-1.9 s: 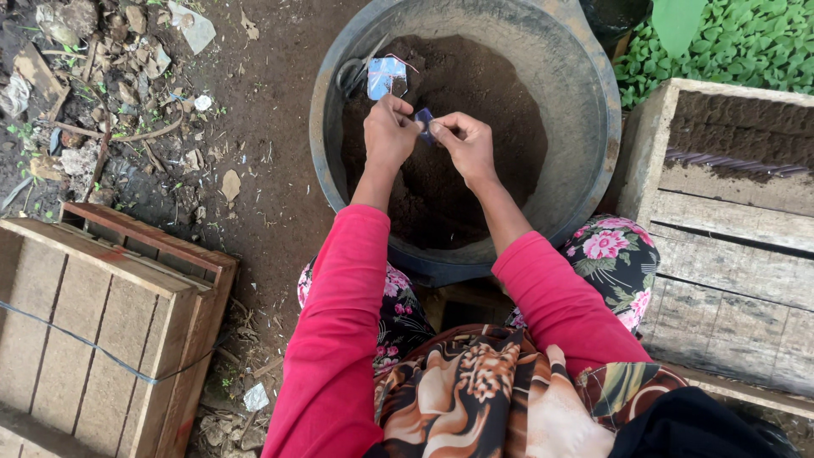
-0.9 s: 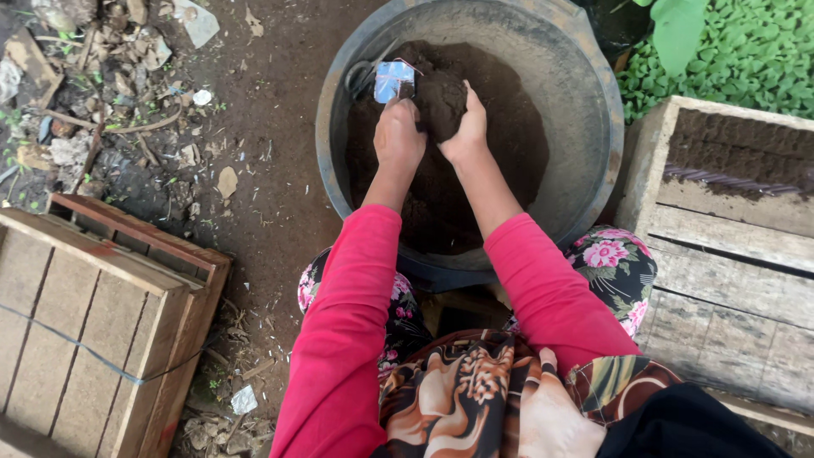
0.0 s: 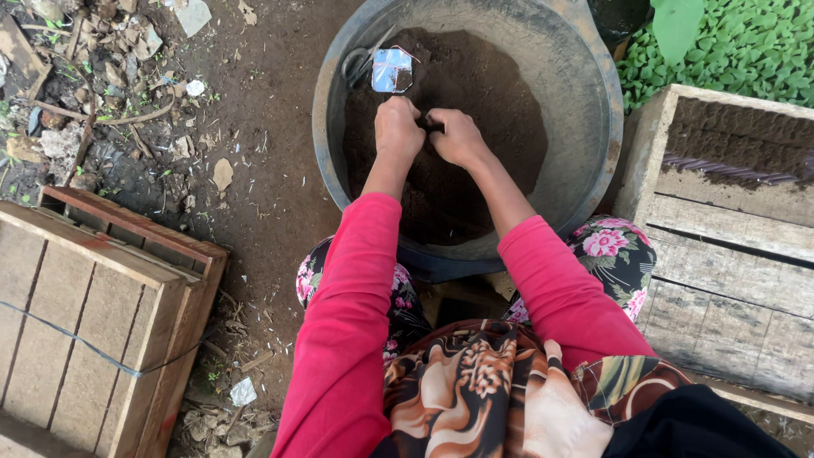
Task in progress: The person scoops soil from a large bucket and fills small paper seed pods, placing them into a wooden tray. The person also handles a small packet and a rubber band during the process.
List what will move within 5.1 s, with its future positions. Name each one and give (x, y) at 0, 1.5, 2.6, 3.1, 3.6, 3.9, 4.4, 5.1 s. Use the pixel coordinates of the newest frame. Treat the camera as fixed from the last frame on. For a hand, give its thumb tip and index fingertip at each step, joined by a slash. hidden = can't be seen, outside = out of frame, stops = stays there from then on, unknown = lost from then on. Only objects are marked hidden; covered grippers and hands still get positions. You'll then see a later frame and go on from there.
blue-white packet of flat sleeves: (392, 70) (392, 70) (393, 68) (412, 69) (466, 91) (474, 95) (469, 83) (459, 87)
pink rubber band: (406, 52) (406, 52) hidden hidden hidden hidden (449, 119) (458, 112)
small purple seed pod: (426, 122) outside hidden hidden outside stops
left hand: (416, 132)/(416, 116) (488, 114)/(491, 88) (381, 91)/(368, 69) (386, 88)/(369, 55) (461, 85)/(462, 74) (471, 88)/(474, 71) (464, 74)/(467, 67) (443, 31)/(497, 46)
right hand: (434, 134)/(426, 132) outside (395, 75)/(401, 42) (413, 75)/(425, 48) (469, 87)/(475, 61) (492, 67)/(486, 63) (495, 67)/(486, 61) (513, 46)/(507, 40)

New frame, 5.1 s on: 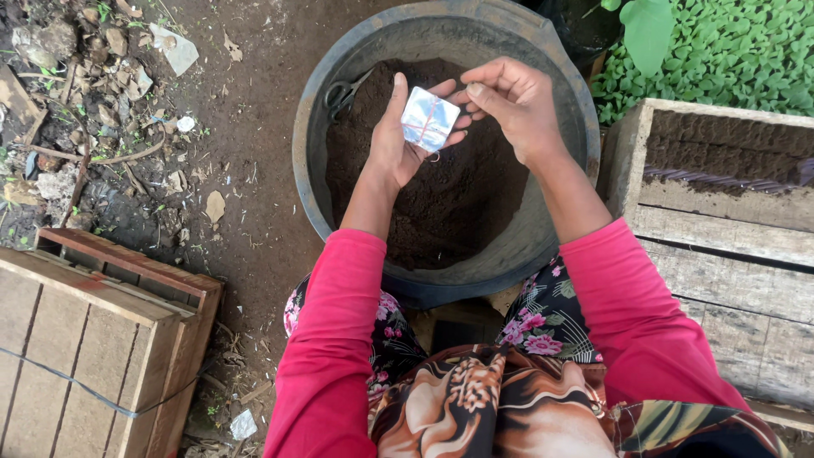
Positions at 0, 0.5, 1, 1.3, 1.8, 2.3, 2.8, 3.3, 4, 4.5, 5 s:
blue-white packet of flat sleeves: (429, 120) (445, 118) (448, 114) (446, 115) (444, 119) (447, 117) (449, 115) (507, 65) (475, 130) stops
small lavender-white stack of sleeves: hidden hidden hidden hidden hidden hidden hidden (443, 132) (461, 108) (431, 124) hidden
pink rubber band: (430, 142) (430, 150) (433, 154) (433, 156) (431, 157) (435, 157) (435, 157) hidden hidden (420, 128) (418, 129)
left hand: (401, 76)/(457, 84) (432, 95)/(433, 72) (446, 105)/(450, 84) (445, 107)/(449, 89) (447, 116)/(449, 83) (455, 129)/(450, 98) (443, 124)/(436, 110) (445, 131)/(442, 117) (465, 120)/(469, 121) (433, 130)/(424, 111) (370, 101)/(420, 98)
right hand: (467, 87)/(461, 82) (451, 106)/(452, 90) (471, 92)/(467, 86) (472, 97)/(477, 100) (459, 108)/(464, 99) (461, 102)/(469, 101) (460, 101)/(466, 90) (517, 74)/(521, 71) (484, 103)/(484, 85) (428, 89)/(448, 120) (407, 123)/(428, 145)

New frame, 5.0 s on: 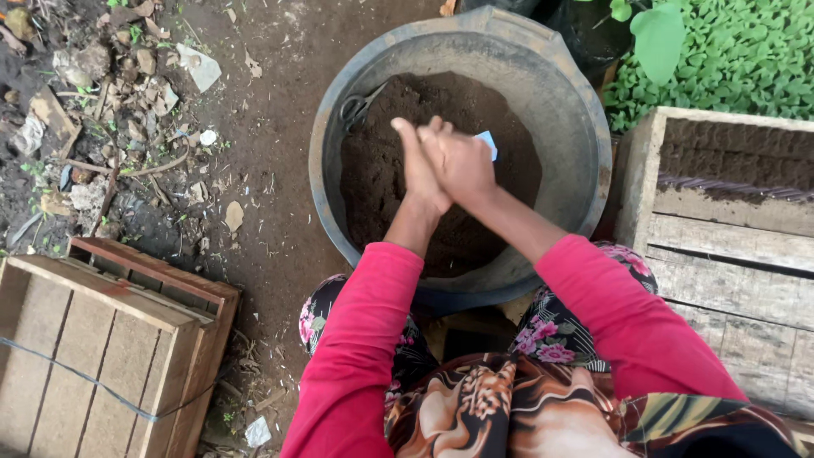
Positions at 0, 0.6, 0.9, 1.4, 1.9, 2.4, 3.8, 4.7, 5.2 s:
small lavender-white stack of sleeves: hidden hidden hidden hidden hidden hidden (366, 162) (344, 157) (374, 157)
pink rubber band: (435, 146) (434, 148) (433, 149) (435, 147) (437, 146) (439, 145) (440, 141) (469, 124) (469, 124)
left hand: (388, 120)/(436, 115) (406, 127)/(461, 118) (403, 129)/(456, 125) (395, 121)/(437, 120) (410, 124)/(449, 125) (409, 131)/(454, 124) (357, 161)/(351, 164) (334, 156)/(333, 153) (365, 164)/(366, 161)
right hand: (424, 140)/(444, 161) (444, 126)/(463, 151) (436, 133)/(455, 156) (429, 147)/(447, 172) (438, 143)/(451, 172) (445, 131)/(460, 155) (439, 153)/(444, 152) (383, 214)/(390, 211) (369, 205)/(391, 208)

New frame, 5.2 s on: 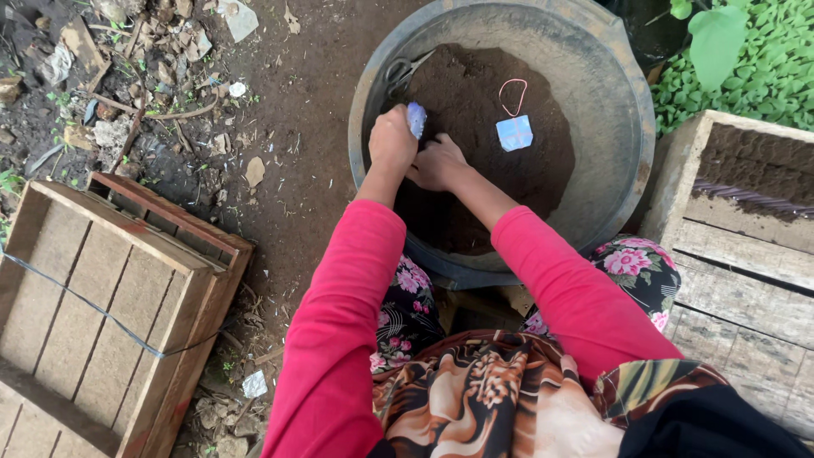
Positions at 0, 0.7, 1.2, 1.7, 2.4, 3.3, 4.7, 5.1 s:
small lavender-white stack of sleeves: (416, 120) (441, 161) (429, 163) (418, 171) stops
small purple seed pod: hidden hidden hidden (452, 164) (454, 147) (464, 142) (649, 157) outside
left hand: (405, 127)/(405, 124) (434, 159)/(428, 153) (415, 153)/(412, 147) (446, 159)/(447, 160) (450, 156)/(458, 144) (464, 167)/(459, 158) (509, 167)/(523, 124) (417, 163)/(418, 152)
right hand: (403, 170)/(423, 177) (440, 124)/(429, 126) (452, 176)/(461, 156) (453, 166)/(457, 154) (499, 154)/(506, 165) (512, 92)/(488, 96) (642, 168)/(660, 143) outside

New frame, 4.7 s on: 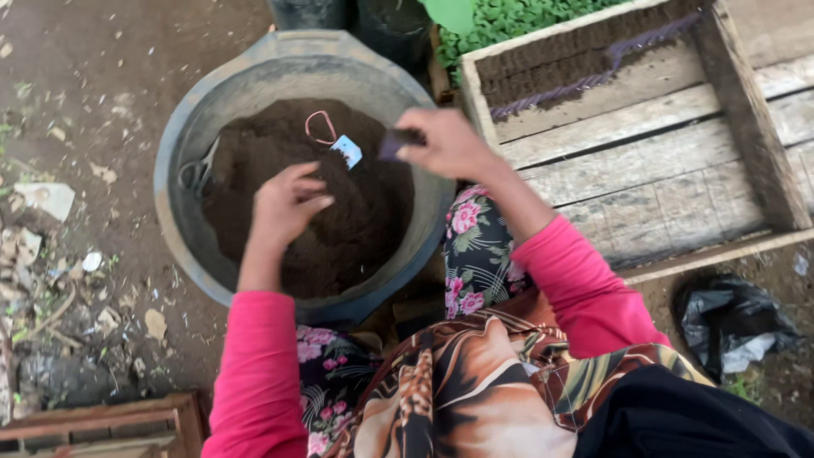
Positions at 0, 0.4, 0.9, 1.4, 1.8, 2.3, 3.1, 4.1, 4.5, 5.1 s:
small purple seed pod: (398, 144) (646, 47) (611, 58) hidden hidden hidden hidden hidden hidden hidden
small purple seed pod: hidden hidden hidden hidden (270, 204) (286, 194) (283, 190) (297, 192) (294, 185) (279, 189)
left hand: (323, 205)/(310, 166) (270, 236)/(266, 227) (278, 234)/(274, 227) (273, 229)/(269, 222) (270, 208)/(270, 209) (281, 203)/(282, 201) (289, 207)/(284, 199) (296, 204)/(290, 185) (307, 206)/(293, 184) (308, 201)/(301, 183)
right hand: (400, 155)/(399, 129) (642, 57)/(648, 47) (619, 82)/(616, 60) (442, 38)/(455, 26) (280, 190)/(273, 181) (298, 176)/(295, 169) (298, 141)/(285, 154) (310, 206)/(302, 203) (310, 180)/(302, 184) (301, 197)/(289, 187)

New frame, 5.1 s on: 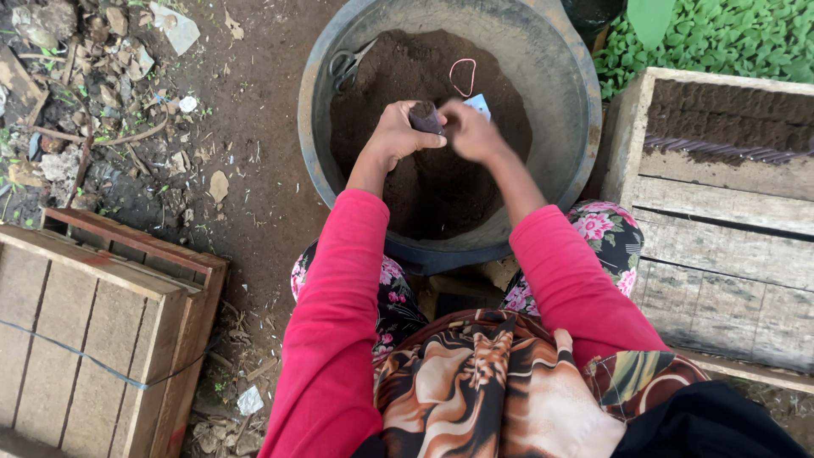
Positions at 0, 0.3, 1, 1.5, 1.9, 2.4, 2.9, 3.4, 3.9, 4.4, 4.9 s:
blue-white packet of flat sleeves: (477, 108) (477, 108) (477, 108) (477, 108) (477, 108) (477, 108) (477, 108) (477, 97) (480, 90) (485, 86) (485, 86)
small purple seed pod: (425, 118) (419, 116) (446, 121) (547, 125) outside hidden hidden hidden hidden hidden hidden
left hand: (446, 143)/(447, 123) (434, 134)/(436, 114) (449, 138)/(448, 124) (500, 149)/(504, 109) (469, 132)/(470, 109) (377, 139)/(367, 128) (396, 150)/(385, 139) (380, 146)/(377, 135) (373, 136)/(366, 124) (415, 102)/(412, 120) (414, 122)/(415, 116)
right hand: (437, 136)/(430, 121) (428, 169)/(427, 154) (466, 124)/(452, 118) (549, 131)/(543, 110) outside outside/(811, 139) (502, 88)/(501, 80) (483, 89)/(487, 55) (481, 88)/(489, 53) (417, 113)/(421, 111) (433, 108)/(437, 110)

